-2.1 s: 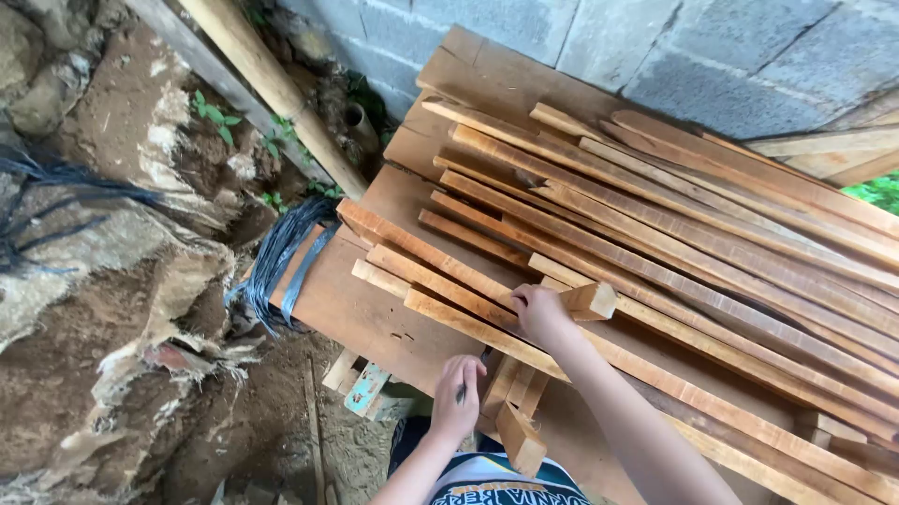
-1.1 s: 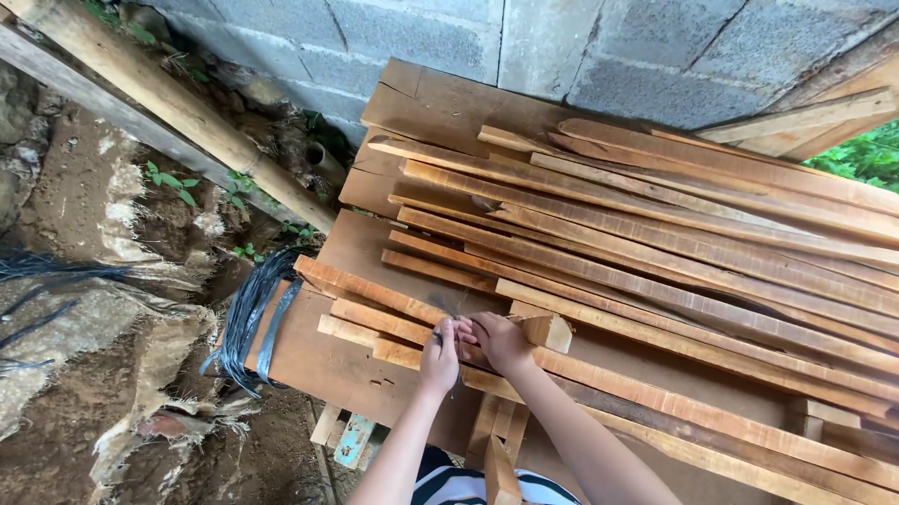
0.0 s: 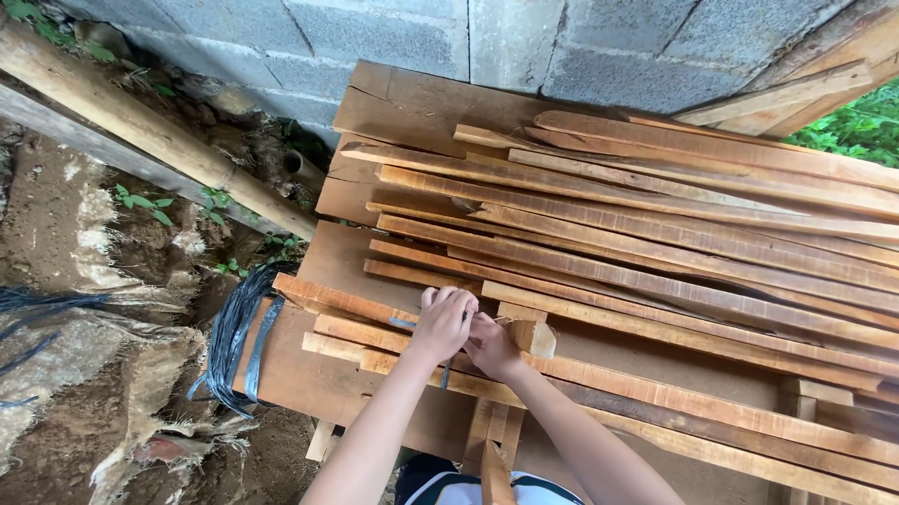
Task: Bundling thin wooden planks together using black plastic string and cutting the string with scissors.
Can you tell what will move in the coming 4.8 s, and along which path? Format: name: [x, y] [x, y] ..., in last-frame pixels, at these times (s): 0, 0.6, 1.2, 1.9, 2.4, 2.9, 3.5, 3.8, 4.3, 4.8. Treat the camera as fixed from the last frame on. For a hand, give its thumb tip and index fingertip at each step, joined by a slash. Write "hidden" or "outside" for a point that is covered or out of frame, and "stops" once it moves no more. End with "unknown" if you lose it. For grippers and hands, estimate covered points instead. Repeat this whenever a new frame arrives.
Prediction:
black plastic string: [448, 362] [450, 351] [453, 348] [453, 350] [454, 347] [458, 338] [451, 336] [450, 340] [449, 359] [449, 354]
left hand: [474, 304]/[471, 311] [479, 303]/[473, 299] [421, 335]/[421, 347] [449, 339]/[452, 342] [448, 339]/[450, 341] [454, 340]/[456, 353] [448, 335]/[453, 350] [448, 335]/[454, 351] [450, 347]/[449, 352] [447, 344]/[448, 347]
right hand: [457, 336]/[458, 344] [462, 329]/[455, 333] [462, 321]/[459, 339] [459, 319]/[466, 336] [460, 313]/[463, 329] [454, 320]/[465, 317] [459, 330]/[467, 332] [460, 338]/[452, 332] [466, 347]/[464, 351] [459, 347]/[458, 343]

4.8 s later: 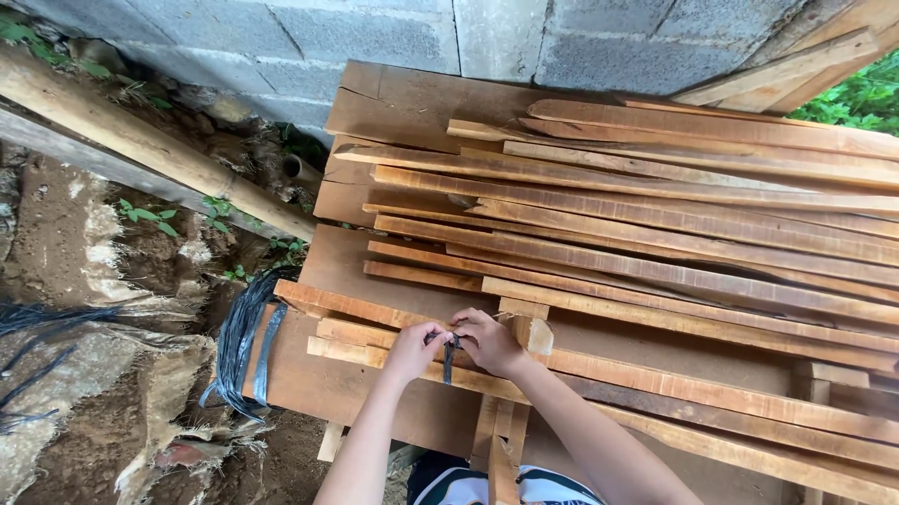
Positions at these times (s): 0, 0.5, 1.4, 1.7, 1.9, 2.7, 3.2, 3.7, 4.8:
black plastic string: [449, 351] [453, 341] [454, 337] [452, 332] [448, 349] [455, 339] stops
left hand: [446, 340]/[448, 343] [457, 331]/[449, 343] [451, 355]/[455, 370] [439, 320]/[446, 338] [439, 305]/[447, 316] [456, 357]/[459, 374] [453, 354]/[458, 373] [454, 358]/[458, 376] [449, 315]/[459, 332]
right hand: [459, 343]/[458, 339] [458, 316]/[458, 329] [455, 306]/[452, 317] [455, 314]/[461, 320] [459, 315]/[461, 321] [458, 308]/[464, 316] [457, 297]/[464, 318] [456, 314]/[458, 318] [454, 304]/[451, 315]

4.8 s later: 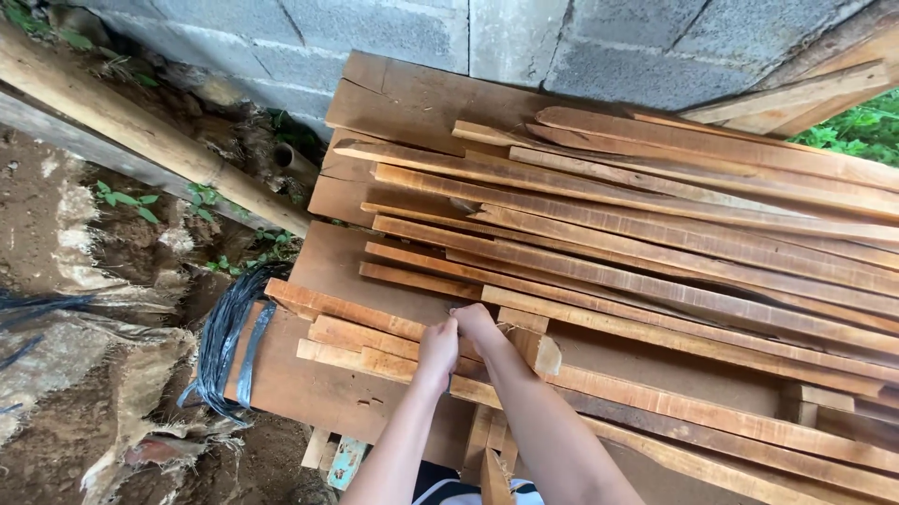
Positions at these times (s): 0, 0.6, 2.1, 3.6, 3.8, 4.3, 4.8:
left hand: [453, 326]/[463, 343] [444, 363]/[450, 381] [446, 297]/[443, 278] [446, 328]/[447, 324] stops
right hand: [455, 313]/[451, 323] [447, 302]/[448, 322] [457, 317]/[454, 335] [459, 328]/[450, 326] [464, 326]/[458, 327] [463, 334]/[459, 334] [458, 336]/[461, 339]

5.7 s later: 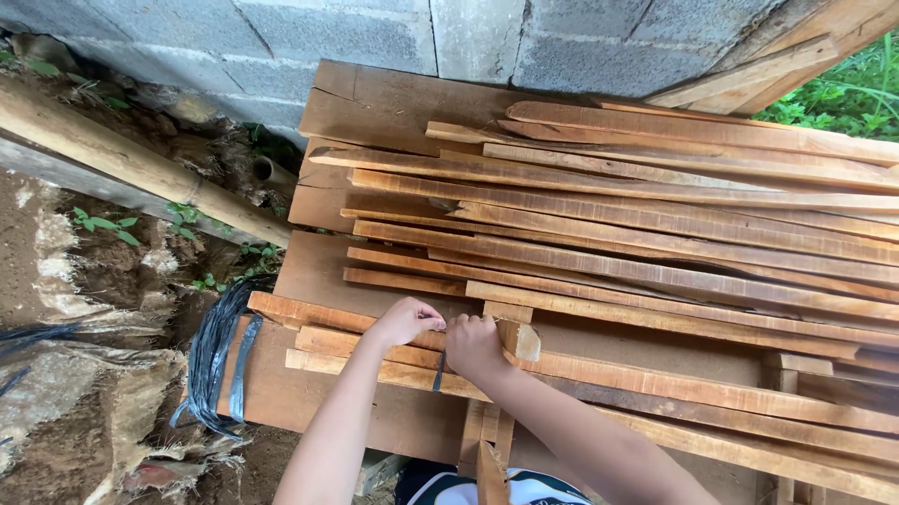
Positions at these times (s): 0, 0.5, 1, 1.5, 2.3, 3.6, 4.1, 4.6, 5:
black plastic string: [441, 362] [445, 345] [445, 339] [439, 335] [432, 346] stops
black plastic string: hidden hidden hidden hidden hidden [231, 388] [303, 366] [456, 369] [644, 459]
bundle of thin wooden planks: [641, 403] [641, 403] [641, 403] [642, 397] [620, 368] [620, 368] [620, 368] [620, 368] [637, 377]
left hand: [439, 325]/[444, 326] [437, 324]/[437, 320] [432, 326]/[427, 323] [449, 360]/[436, 328] [197, 392]/[193, 384] [208, 364]/[204, 349] [249, 360]/[241, 347] [432, 390]/[437, 384] [549, 451]/[549, 429]
right hand: [458, 337]/[458, 335] [459, 359]/[468, 364] [438, 309]/[439, 308] [436, 337]/[441, 322] [250, 372]/[252, 369] [225, 343]/[227, 349] [292, 351]/[290, 350] [457, 388]/[449, 384] [644, 454]/[640, 451]

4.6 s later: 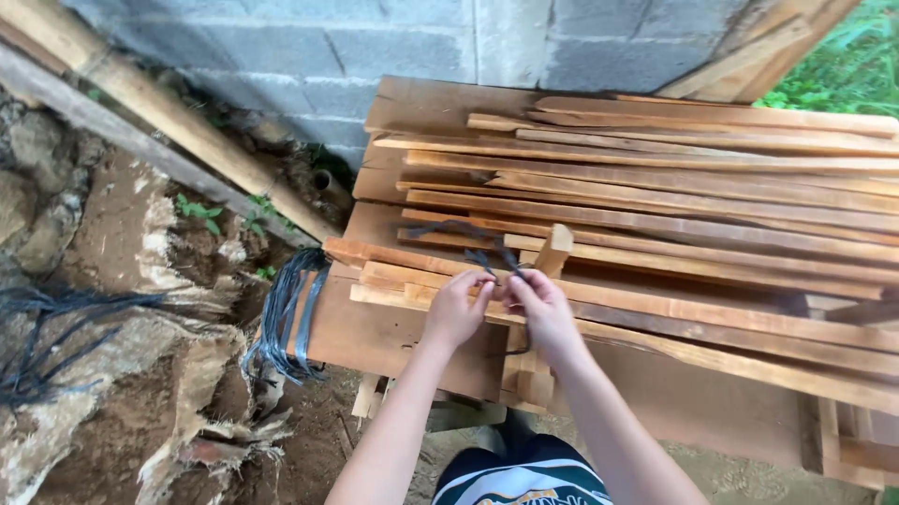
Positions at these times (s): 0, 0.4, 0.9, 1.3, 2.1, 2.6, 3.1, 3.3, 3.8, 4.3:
black plastic string: [511, 267] [683, 363] [785, 417] [787, 407] [762, 381] [746, 412] [716, 400] [731, 404] hidden hidden
bundle of thin wooden planks: [674, 330] [676, 331] [613, 330] [620, 342] [635, 343] [649, 331] [664, 338] [660, 349] [682, 345] [685, 342]
left hand: [491, 286]/[495, 284] [594, 337]/[593, 324] [733, 376]/[728, 301] [724, 372]/[738, 307] [739, 374]/[759, 308] [745, 381]/[752, 302] [768, 303]/[723, 316] [740, 312]/[693, 319] [784, 325]/[735, 333] [776, 329]/[730, 336]
right hand: [513, 279]/[506, 278] [682, 359]/[678, 357] [823, 375]/[773, 384] [811, 347]/[772, 365] [815, 334]/[771, 371] [767, 439]/[752, 433] [736, 385]/[727, 380] [751, 377]/[747, 374] [743, 382]/[737, 380] [738, 381]/[729, 379]

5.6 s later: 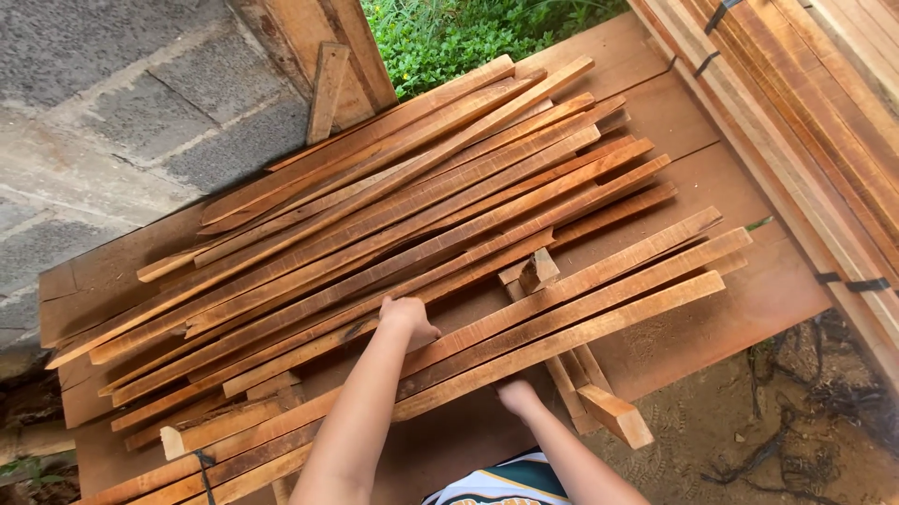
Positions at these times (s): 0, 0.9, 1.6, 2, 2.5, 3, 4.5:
black plastic string: hidden hidden [467, 335] [464, 303] [465, 325] [459, 308] [464, 327]
left hand: [435, 332]/[413, 328] [471, 304]/[462, 318] [457, 303]/[452, 323] [438, 288]/[436, 279] [467, 301]/[466, 292] [459, 305]/[465, 318] [462, 325]/[465, 329]
right hand: [496, 383]/[498, 391] [494, 377]/[496, 398] [510, 299]/[486, 293] [471, 322]/[465, 319] [460, 326]/[465, 335] [461, 320]/[464, 339] [479, 341]/[474, 342]

